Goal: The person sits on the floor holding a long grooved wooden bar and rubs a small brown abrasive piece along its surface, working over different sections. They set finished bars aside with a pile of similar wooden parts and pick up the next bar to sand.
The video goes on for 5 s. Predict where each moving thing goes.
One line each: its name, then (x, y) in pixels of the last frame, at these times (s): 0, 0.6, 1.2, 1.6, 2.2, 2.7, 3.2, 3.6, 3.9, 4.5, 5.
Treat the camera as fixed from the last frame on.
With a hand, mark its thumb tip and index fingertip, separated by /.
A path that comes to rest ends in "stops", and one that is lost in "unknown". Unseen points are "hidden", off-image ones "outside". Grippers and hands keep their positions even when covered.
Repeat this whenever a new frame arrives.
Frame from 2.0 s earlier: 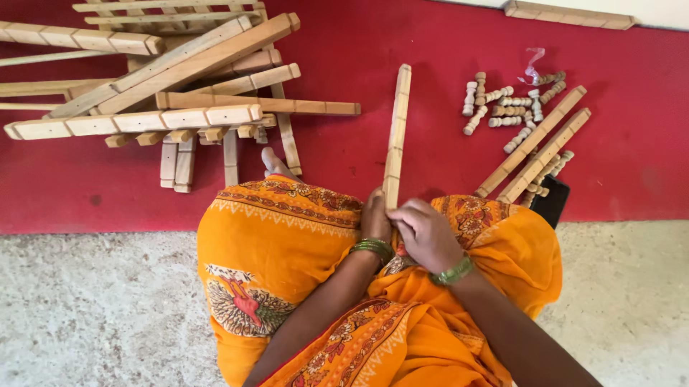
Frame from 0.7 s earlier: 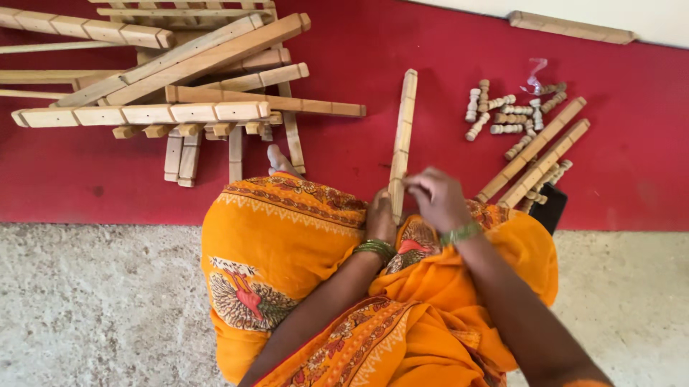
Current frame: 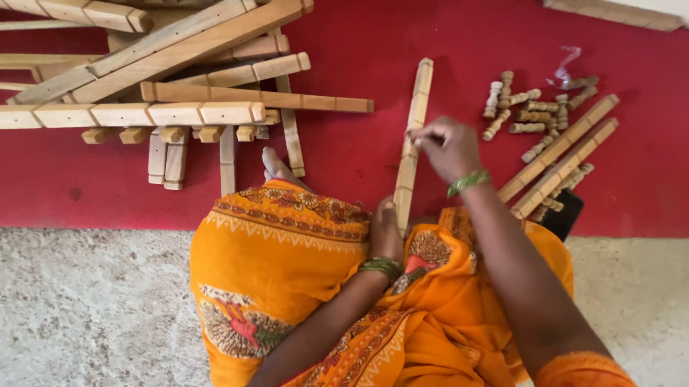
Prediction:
small brown abrasive wad: (412, 134) (430, 75) (403, 226) (416, 148) (429, 80) (436, 173) (411, 190) (395, 196) (403, 125) (410, 85) (403, 222)
left hand: (389, 203)/(400, 196) (389, 201)/(402, 195) (389, 195)/(405, 193) (390, 200)/(402, 193) (391, 202)/(404, 196) (413, 200)/(411, 183) (398, 194)/(402, 194) (384, 200)/(394, 185) (382, 201)/(393, 189) (387, 202)/(400, 190) (384, 197)/(399, 185)
right hand: (418, 135)/(416, 135) (429, 75)/(424, 69) (408, 238)/(404, 231) (419, 152)/(416, 150) (424, 75)/(419, 72) (445, 174)/(445, 166) (416, 193)/(415, 188) (394, 204)/(396, 204) (401, 131)/(402, 128) (407, 81)/(406, 80) (405, 231)/(400, 233)

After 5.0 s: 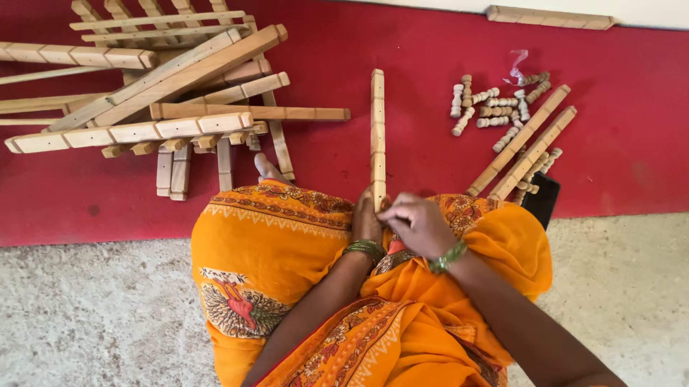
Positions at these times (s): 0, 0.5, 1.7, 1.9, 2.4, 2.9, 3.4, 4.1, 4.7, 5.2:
pale grooved wooden bar: (378, 143) (383, 148) (385, 149) (380, 146) (379, 152) (382, 158) (380, 154) (305, 101) (157, 96) (163, 90)
small brown abrasive wad: (384, 207) (387, 126) (400, 186) (400, 183) (375, 175) (378, 88) (379, 126) (401, 171) (430, 147) (447, 133)
left hand: (368, 192)/(382, 182) (369, 191)/(383, 184) (388, 190)/(387, 184) (387, 188)/(381, 183) (369, 198)/(387, 196) (370, 198)/(377, 196) (367, 193)/(375, 188) (351, 172)/(348, 166) (221, 85)/(245, 77) (269, 68)/(291, 75)
right hand: (387, 215)/(383, 218) (385, 121)/(384, 121) (408, 189)/(406, 182) (409, 187)/(406, 171) (381, 173)/(378, 173) (384, 81)/(381, 79) (384, 126)/(382, 128) (413, 164)/(414, 156) (444, 136)/(436, 132) (497, 146)/(518, 145)

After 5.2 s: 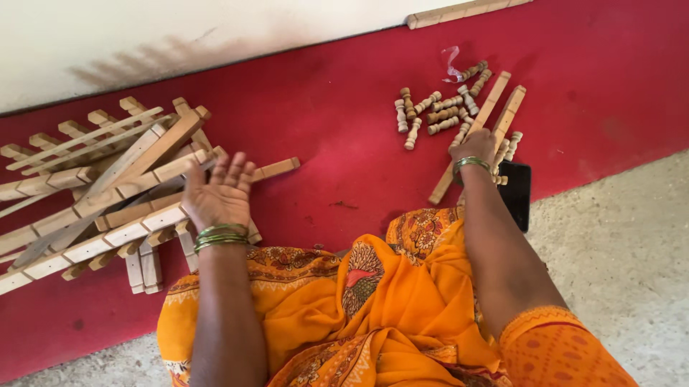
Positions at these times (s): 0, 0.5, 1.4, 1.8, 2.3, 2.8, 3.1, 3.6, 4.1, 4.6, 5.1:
tan grooved wooden bar: (472, 135) (351, 105) (301, 167) (296, 166) (296, 167) (296, 166) (295, 165) (294, 167) (293, 166) (292, 166) (299, 172)
small brown abrasive wad: (390, 158) (402, 140) (349, 138) (339, 152) (338, 149) (345, 141) (337, 136) (335, 137) (331, 142) (322, 144) (336, 149)
left hand: (190, 157)/(218, 153) (291, 170)/(261, 130) (298, 176)/(288, 156) (297, 175)/(286, 156) (296, 179)/(284, 159) (297, 177)/(288, 158) (296, 176)/(284, 157) (296, 177)/(285, 159) (298, 176)/(287, 158) (295, 176)/(284, 157) (301, 184)/(297, 165)
right hand: (453, 149)/(472, 142) (390, 144)/(393, 134) (348, 129)/(348, 121) (341, 144)/(333, 138) (339, 149)/(330, 141) (346, 137)/(339, 127) (339, 148)/(332, 125) (340, 136)/(337, 130) (337, 139)/(338, 132) (327, 152)/(320, 146) (337, 156)/(331, 133)

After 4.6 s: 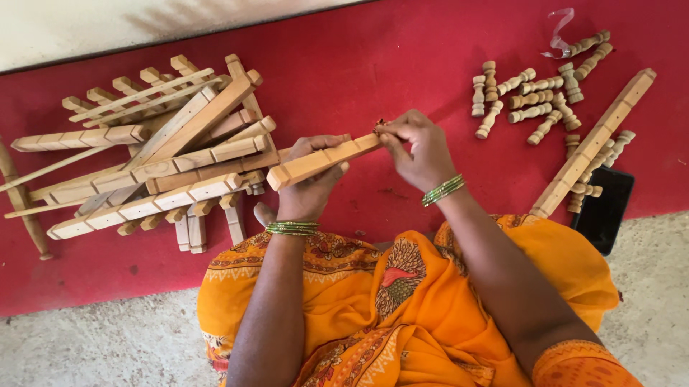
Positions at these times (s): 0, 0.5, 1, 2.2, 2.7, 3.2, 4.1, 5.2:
small brown abrasive wad: (381, 128) (396, 132) (393, 136) (386, 135) (356, 143) (414, 128) (389, 135) (396, 131)
left hand: (347, 164)/(336, 142) (352, 175)/(350, 154) (349, 165)/(339, 145) (347, 169)/(340, 148) (349, 168)/(338, 143) stops
right hand: (385, 138)/(379, 130) (395, 141)/(392, 112) (400, 137)/(389, 132) (389, 140)/(380, 123) (365, 151)/(357, 149) (418, 124)/(411, 119) (390, 138)/(387, 131) (398, 132)/(396, 130)

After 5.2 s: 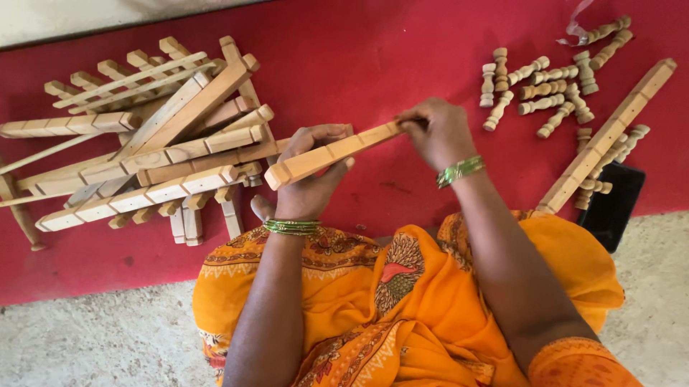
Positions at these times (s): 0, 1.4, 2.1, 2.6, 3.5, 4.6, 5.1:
tan grooved wooden bar: (343, 148) (351, 160) (369, 217) (368, 216) (393, 274) (361, 225) (340, 216)
small brown abrasive wad: (401, 123) (321, 185) (364, 235) (353, 246) (391, 279) (304, 262) (408, 169)
left hand: (351, 160)/(341, 133) (356, 162)/(353, 144) (379, 223)/(372, 206) (369, 221)/(366, 207) (397, 279)/(404, 261) (343, 232)/(333, 204) (331, 227)/(314, 199)
right hand: (403, 123)/(400, 121) (338, 195)/(334, 188) (373, 232)/(365, 228) (360, 246)/(355, 245) (404, 291)/(400, 276) (321, 281)/(317, 276) (406, 164)/(401, 160)

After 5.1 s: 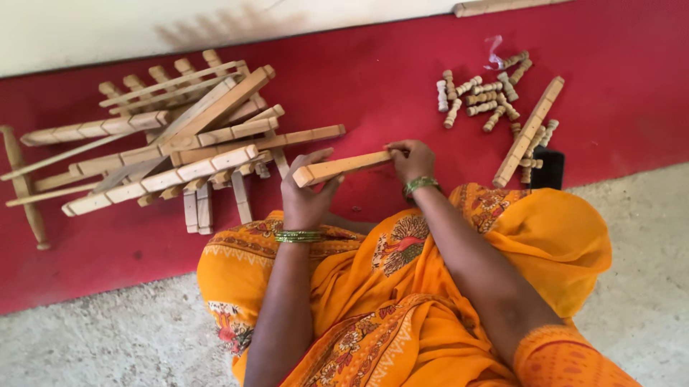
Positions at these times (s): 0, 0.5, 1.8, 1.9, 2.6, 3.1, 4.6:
tan grooved wooden bar: (349, 164) (339, 168) stops
small brown abrasive wad: (392, 154) (352, 160) (338, 156) (361, 151) (293, 163) (396, 148) (363, 152)
left hand: (342, 175)/(330, 150) (334, 176)/(322, 158) (333, 175)/(321, 157) (333, 173)/(321, 155) (322, 167)/(316, 158) (334, 172)/(322, 155) (337, 172)/(324, 160)
right hand: (390, 150)/(386, 147) (352, 156)/(346, 155) (344, 157)/(335, 153) (361, 148)/(356, 147) (306, 178)/(297, 169) (394, 141)/(390, 139) (365, 151)/(360, 146)

